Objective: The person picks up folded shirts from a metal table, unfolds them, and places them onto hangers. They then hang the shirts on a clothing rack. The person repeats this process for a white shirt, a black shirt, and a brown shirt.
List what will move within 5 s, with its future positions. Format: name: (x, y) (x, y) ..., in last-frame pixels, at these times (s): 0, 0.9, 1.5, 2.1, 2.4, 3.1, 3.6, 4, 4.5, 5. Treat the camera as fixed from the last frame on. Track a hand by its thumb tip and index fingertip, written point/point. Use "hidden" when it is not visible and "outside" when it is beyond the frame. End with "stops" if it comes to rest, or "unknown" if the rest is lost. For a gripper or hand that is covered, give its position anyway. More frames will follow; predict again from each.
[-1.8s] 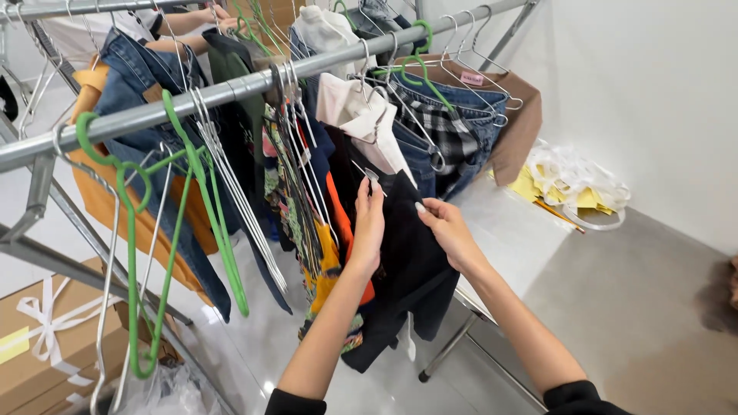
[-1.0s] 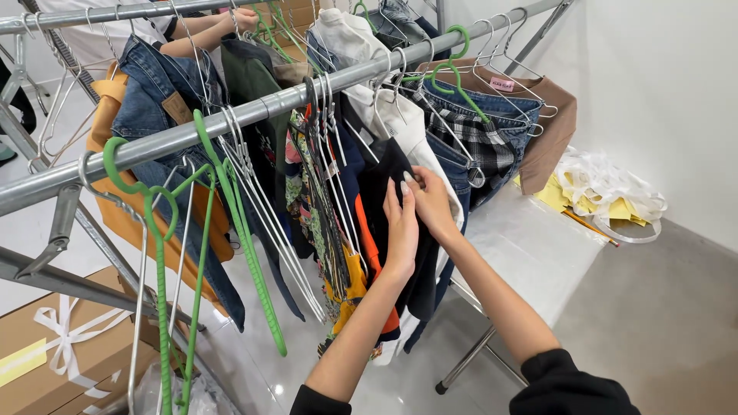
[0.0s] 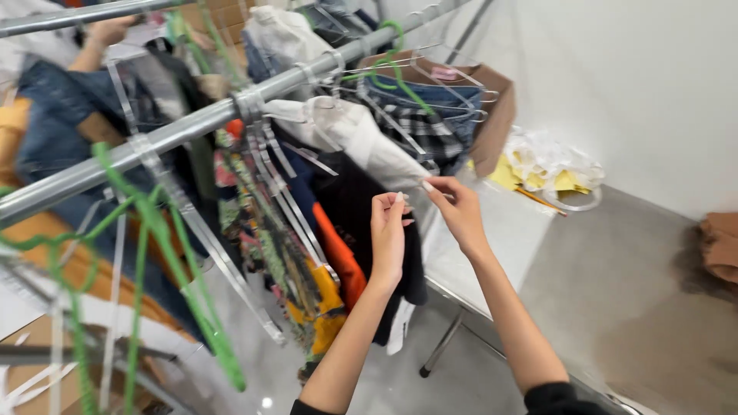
brown shirt: (724, 256) (724, 256) (724, 256) outside outside outside outside outside outside outside
left hand: (399, 196)/(401, 199) (693, 282)/(697, 291) (707, 247)/(709, 254) (690, 247)/(692, 255) outside/(715, 240) outside outside/(703, 365) (692, 412)/(680, 402) outside outside
right hand: (427, 188)/(425, 180) outside outside/(729, 295) outside/(728, 281) outside outside outside outside outside outside

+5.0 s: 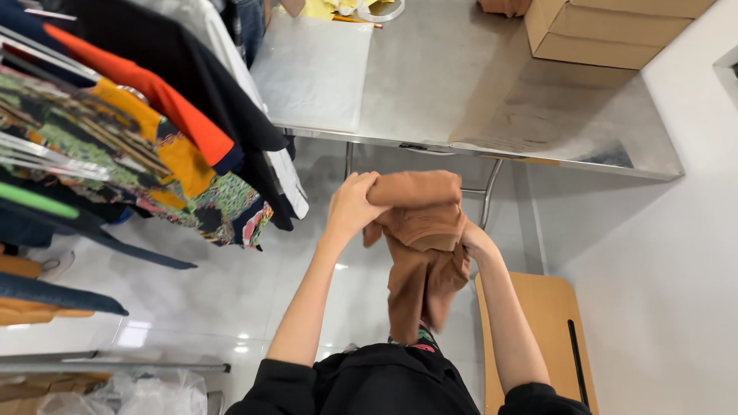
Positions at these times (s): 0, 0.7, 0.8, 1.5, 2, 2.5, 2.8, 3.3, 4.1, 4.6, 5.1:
brown shirt: (421, 236) (393, 203) (397, 197) (376, 237) (367, 248) (372, 263) (354, 260) (288, 280) (167, 242) (170, 244) (163, 242)
left hand: (391, 210)/(383, 186) (397, 191)/(383, 197) (389, 202)/(356, 201) (381, 196)/(364, 165) (362, 182)/(333, 172) (384, 222)/(358, 203) (299, 204)/(306, 192) (159, 242)/(184, 250) (125, 193)/(147, 203) (114, 188)/(137, 203) (99, 181)/(123, 194)
right hand: (483, 185)/(455, 180) (406, 199)/(409, 192) (418, 185)/(420, 180) (378, 204)/(360, 209) (378, 192)/(382, 177) (379, 178)/(360, 180) (359, 208)/(361, 188) (315, 173)/(317, 177) (156, 110)/(142, 89) (130, 95)/(148, 109) (128, 85)/(143, 84)

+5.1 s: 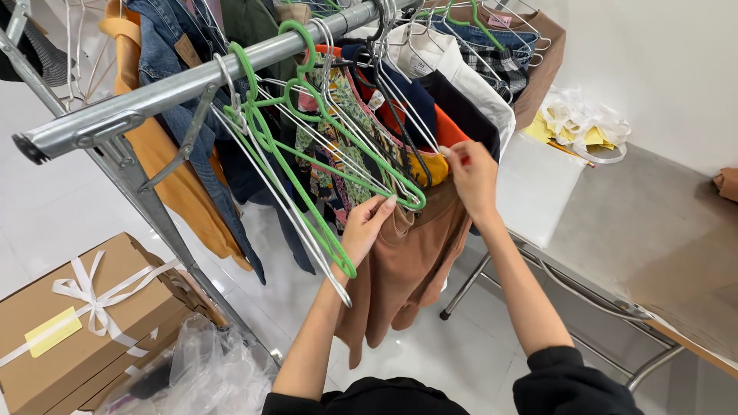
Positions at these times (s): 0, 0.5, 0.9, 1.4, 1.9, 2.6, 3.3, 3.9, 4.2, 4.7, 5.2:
brown shirt: (406, 263) (404, 267) (386, 271) (396, 262) (448, 304) (438, 365) (445, 385) (489, 366) (514, 368) (516, 381) (511, 383)
silver wire hanger: hidden hidden (359, 141) (384, 140) (582, 202) (606, 340) (538, 336) (561, 324) (578, 328) (570, 316) (577, 318)
left hand: (392, 200)/(397, 214) (404, 197)/(406, 212) (386, 198)/(389, 214) (381, 198)/(382, 217) (417, 218)/(418, 233) (482, 294)/(476, 307) (485, 313)/(478, 327) (423, 276)/(424, 293) (442, 277)/(448, 283) (477, 307)/(468, 287) (504, 296)/(497, 293)
right hand: (443, 148)/(450, 151) (395, 185)/(392, 167) (389, 174)/(391, 189) (425, 188)/(431, 184) (546, 259)/(548, 275) (615, 306)/(606, 349) (520, 322)/(532, 356) (564, 317)/(572, 333) (574, 318)/(586, 338) (564, 310)/(569, 310) (566, 319)/(570, 294)

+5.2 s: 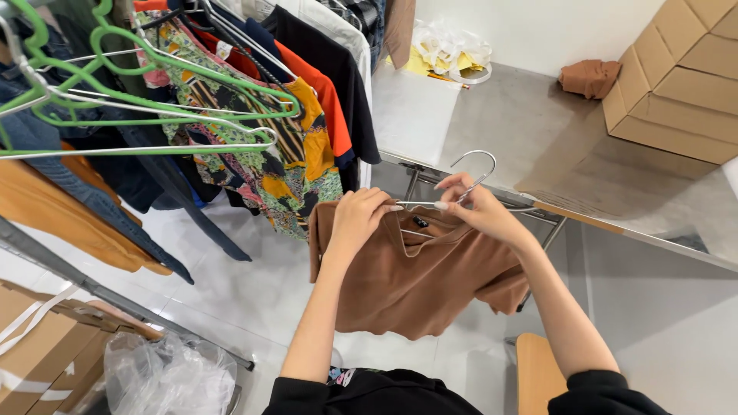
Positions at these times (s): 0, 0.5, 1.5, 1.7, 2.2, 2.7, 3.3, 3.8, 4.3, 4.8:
brown shirt: (413, 274) (418, 266) (393, 270) (402, 277) (385, 255) (379, 233) (357, 216) (344, 207) (323, 193) (268, 168)
silver wire hanger: (450, 204) (435, 192) (408, 186) (400, 188) (378, 171) (354, 139) (333, 122) (285, 105) (266, 75) (213, 42)
bunch of empty green and metal hangers: (156, 92) (156, 92) (156, 92) (156, 92) (156, 92) (168, 101) (169, 102) (145, 112) (157, 92) (105, 95)
left hand: (394, 206)/(388, 207) (379, 193)/(375, 193) (363, 195)/(355, 182) (348, 181)/(348, 177) (312, 159)/(312, 151) (286, 130)/(290, 126) (250, 113)/(257, 106) (235, 167)/(242, 157) (258, 138)/(266, 121) (263, 108)/(265, 109)
right hand: (441, 208)/(440, 186) (535, 259)/(535, 256) (468, 219)/(473, 233) (466, 218)/(474, 229) (445, 208)/(451, 221) (427, 172)/(431, 182) (411, 151)/(415, 162) (365, 130)/(371, 140) (347, 127)/(348, 140) (306, 105)/(301, 114)

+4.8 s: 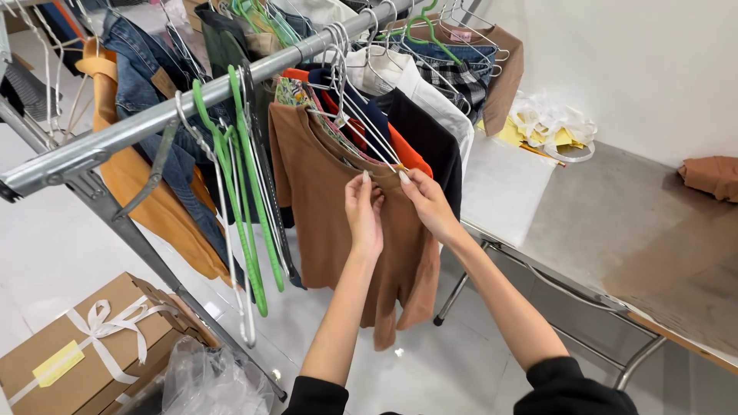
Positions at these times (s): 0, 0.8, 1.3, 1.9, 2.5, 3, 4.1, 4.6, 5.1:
brown shirt: (352, 219) (340, 206) (341, 215) stops
brown shirt: (710, 178) (710, 178) (710, 178) (710, 178) (710, 178) (710, 178) (717, 189) (716, 221) (698, 267)
silver wire hanger: (343, 121) (314, 110) (314, 110) hidden hidden hidden hidden hidden hidden
left hand: (367, 175)/(367, 175) (376, 173)/(371, 161) (400, 184)/(402, 180) (546, 208)/(548, 211) (655, 207)/(655, 212) (639, 169)/(639, 172) (634, 181)/(631, 186) (695, 215)/(669, 199) (659, 260)/(627, 248)
right hand: (406, 177)/(398, 183) (387, 161)/(392, 166) (435, 175)/(433, 178) (721, 265)/(704, 261) outside (691, 223)/(687, 225) (712, 207)/(704, 207) (722, 260)/(721, 242) (720, 285)/(724, 290)

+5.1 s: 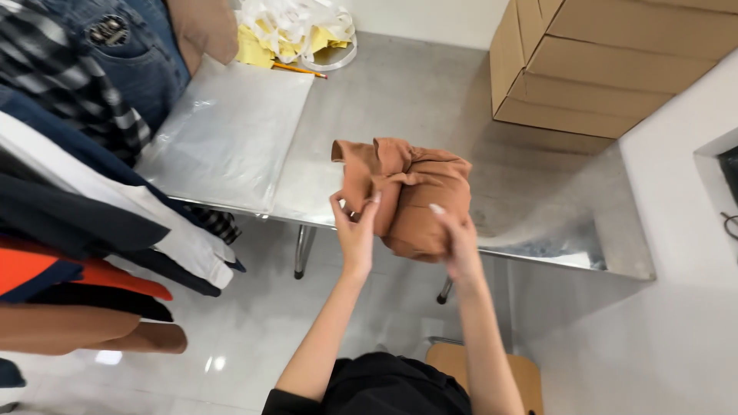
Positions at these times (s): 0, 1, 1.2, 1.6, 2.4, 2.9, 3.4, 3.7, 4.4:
brown shirt: (406, 196) (243, 394) (235, 402) (229, 399) (296, 378) outside outside (178, 411) outside
left hand: (377, 197)/(352, 191) (253, 360)/(257, 332) (235, 355)/(244, 352) (211, 336)/(234, 316) outside/(209, 344) (264, 357)/(256, 347) (206, 324)/(193, 346) (257, 352)/(246, 356) (58, 388)/(47, 398)
right hand: (434, 205)/(446, 204) (349, 336)/(328, 311) (287, 378)/(316, 325) (279, 374)/(296, 337) (333, 319)/(322, 318) (322, 332)/(298, 329) (202, 403)/(236, 350) (221, 367)/(236, 322) (306, 315)/(302, 305)

